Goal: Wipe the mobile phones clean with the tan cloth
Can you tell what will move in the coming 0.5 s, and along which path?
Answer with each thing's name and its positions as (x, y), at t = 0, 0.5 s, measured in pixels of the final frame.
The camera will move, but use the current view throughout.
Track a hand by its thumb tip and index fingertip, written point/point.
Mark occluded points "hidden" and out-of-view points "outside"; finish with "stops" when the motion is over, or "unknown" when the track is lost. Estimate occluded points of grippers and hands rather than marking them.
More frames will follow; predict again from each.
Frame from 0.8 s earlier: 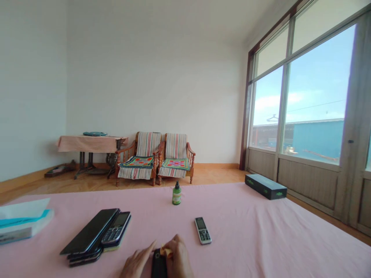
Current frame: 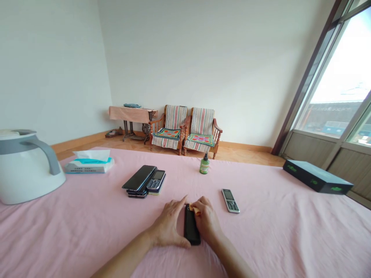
tan cloth: (195, 208) (192, 222)
right hand: (198, 213)/(189, 211) (196, 221)/(187, 220)

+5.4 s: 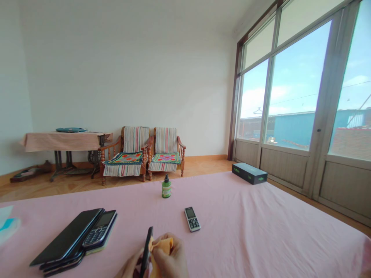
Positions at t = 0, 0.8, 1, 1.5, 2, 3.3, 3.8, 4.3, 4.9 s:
tan cloth: (161, 249) (170, 259) (168, 253) (148, 261) (166, 266) (193, 255) (193, 255) (194, 254) (201, 262)
black touchscreen phone: hidden (147, 255) (148, 257) (146, 258) (148, 256) (151, 254) (151, 255) (151, 256) (181, 224)
right hand: (155, 250)/(154, 249) (165, 251)/(164, 253) (163, 245)/(161, 245) (150, 258)/(141, 259) (162, 261)/(155, 266) (187, 251)/(185, 254) unknown

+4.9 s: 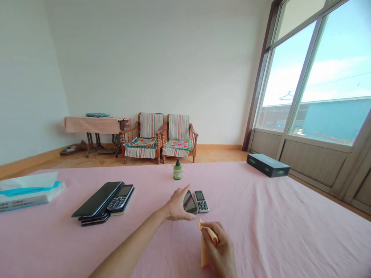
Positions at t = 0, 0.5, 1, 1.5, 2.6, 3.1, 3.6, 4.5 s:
tan cloth: (207, 239) (209, 242) (210, 245) (205, 250) (180, 215) (184, 212) (185, 213) (180, 218)
black touchscreen phone: (190, 203) (203, 200) stops
dark blue keypad phone: (121, 198) (121, 198) (121, 198) (124, 197) (127, 190) (158, 220) (168, 231) (171, 235)
left hand: (193, 220)/(191, 185) (206, 216)/(204, 183) (203, 209)/(197, 182) (133, 201)/(133, 189) (135, 192)/(126, 194) (155, 227)/(158, 205) (164, 257)/(167, 206) (167, 265)/(169, 205)
right hand: (205, 228)/(200, 229) (206, 231)/(203, 233) (205, 236)/(202, 237) (199, 240)/(197, 241) (181, 217)/(173, 214) (185, 213)/(178, 211) (184, 211)/(179, 212) (179, 216)/(174, 218)

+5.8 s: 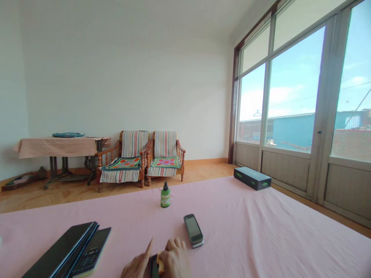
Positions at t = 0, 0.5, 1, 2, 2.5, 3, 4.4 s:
tan cloth: (160, 264) (154, 266) (167, 262) outside (176, 262) (164, 273) outside
dark blue keypad phone: (154, 269) (150, 269) outside outside outside stops
left hand: outside/(158, 232) outside/(156, 230) outside/(149, 238) outside/(152, 237) stops
right hand: (158, 260)/(155, 264) (159, 261)/(150, 265) (169, 265)/(158, 269) outside (176, 265)/(167, 270) (169, 276)/outside outside

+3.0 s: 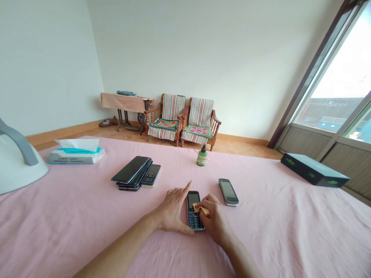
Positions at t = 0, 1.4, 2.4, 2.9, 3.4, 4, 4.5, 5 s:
tan cloth: (201, 208) (198, 212) (198, 212) (199, 212) (199, 219) (198, 212) (193, 211) (194, 215)
right hand: (205, 212)/(196, 212) (201, 216)/(194, 215) (200, 214)/(194, 216) (202, 217)/(194, 214) (201, 222)/(193, 221) (205, 217)/(193, 213) (198, 214)/(191, 219) (197, 215)/(190, 222)

